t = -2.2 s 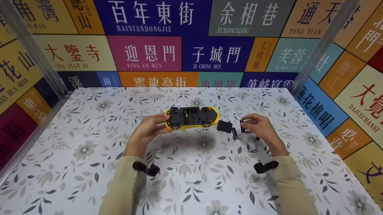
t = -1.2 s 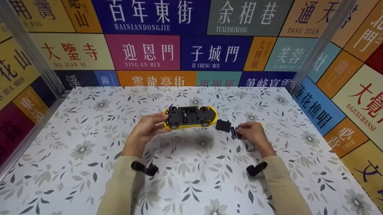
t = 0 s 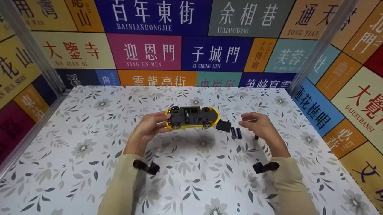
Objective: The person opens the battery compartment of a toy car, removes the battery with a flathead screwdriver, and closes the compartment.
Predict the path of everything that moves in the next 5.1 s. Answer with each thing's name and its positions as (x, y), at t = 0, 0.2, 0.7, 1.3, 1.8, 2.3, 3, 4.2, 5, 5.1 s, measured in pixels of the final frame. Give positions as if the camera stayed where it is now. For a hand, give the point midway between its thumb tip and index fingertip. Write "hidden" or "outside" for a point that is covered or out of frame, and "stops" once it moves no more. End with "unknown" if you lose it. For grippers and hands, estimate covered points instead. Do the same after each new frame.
black and gold battery: (187, 115) (186, 115) (187, 116) (188, 116) (188, 117) hidden hidden (191, 113) (196, 107) (199, 104)
right hand: (244, 116) (238, 111) (215, 112) (199, 114) (193, 116) (191, 116) (193, 114) (194, 110) (201, 100) (204, 98)

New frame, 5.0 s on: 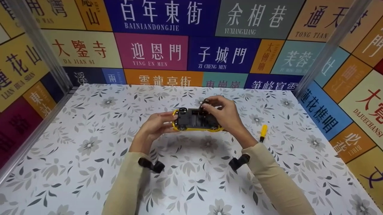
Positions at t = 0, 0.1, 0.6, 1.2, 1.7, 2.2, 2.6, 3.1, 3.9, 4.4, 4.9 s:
black and gold battery: (202, 107) (205, 104) (226, 96) (249, 102) (251, 105) (255, 111) (256, 117) (254, 126) (251, 133) (251, 133) (256, 134)
right hand: (208, 100) (210, 99) (228, 91) (248, 95) (252, 99) (257, 105) (256, 110) (253, 120) (251, 126) (252, 127) (252, 123)

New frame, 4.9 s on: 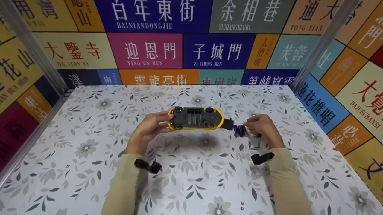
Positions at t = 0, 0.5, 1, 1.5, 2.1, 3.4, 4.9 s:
yellow toy car: (196, 118) (196, 118) (196, 118) (195, 116) (193, 109) (205, 110) (199, 130)
left hand: (176, 111) (177, 112) (177, 111) (177, 110) (174, 105) (188, 113) (192, 115)
right hand: (249, 120) (248, 116) (238, 112) (227, 108) (223, 106) (228, 104) (213, 110)

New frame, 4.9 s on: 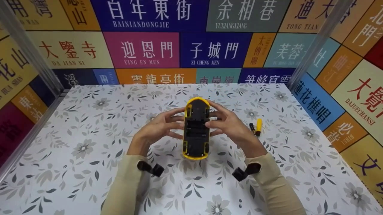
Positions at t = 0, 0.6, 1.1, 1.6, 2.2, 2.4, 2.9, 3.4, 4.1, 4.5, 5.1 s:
yellow toy car: (196, 128) (196, 128) (193, 124) stops
black battery cover: (224, 123) (224, 123) (224, 123) (224, 123) (224, 122) (223, 122) (223, 121) (222, 119) (222, 108) (216, 107) (204, 114)
left hand: (190, 113) (190, 115) (185, 112) stops
right hand: (210, 109) (209, 109) (216, 106) (227, 111) (227, 114) (229, 115) (230, 117) (230, 112) (231, 100) (227, 98) (215, 104)

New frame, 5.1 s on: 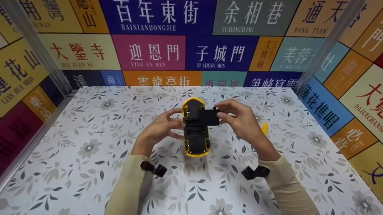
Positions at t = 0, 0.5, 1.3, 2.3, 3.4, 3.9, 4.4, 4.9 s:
black battery cover: (209, 117) (200, 122) (196, 127) (195, 128) (195, 127) (195, 127) (193, 125) (193, 123)
right hand: (220, 108) (211, 113) (206, 117) (206, 119) (207, 114) (206, 115) (208, 115) (204, 118)

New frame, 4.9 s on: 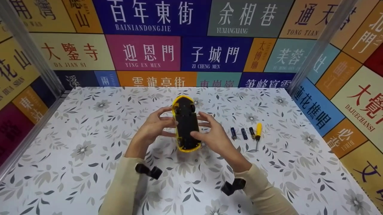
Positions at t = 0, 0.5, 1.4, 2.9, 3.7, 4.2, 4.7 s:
left hand: (179, 113) (184, 115) (183, 109) (187, 112) (184, 116) (184, 120) (183, 122)

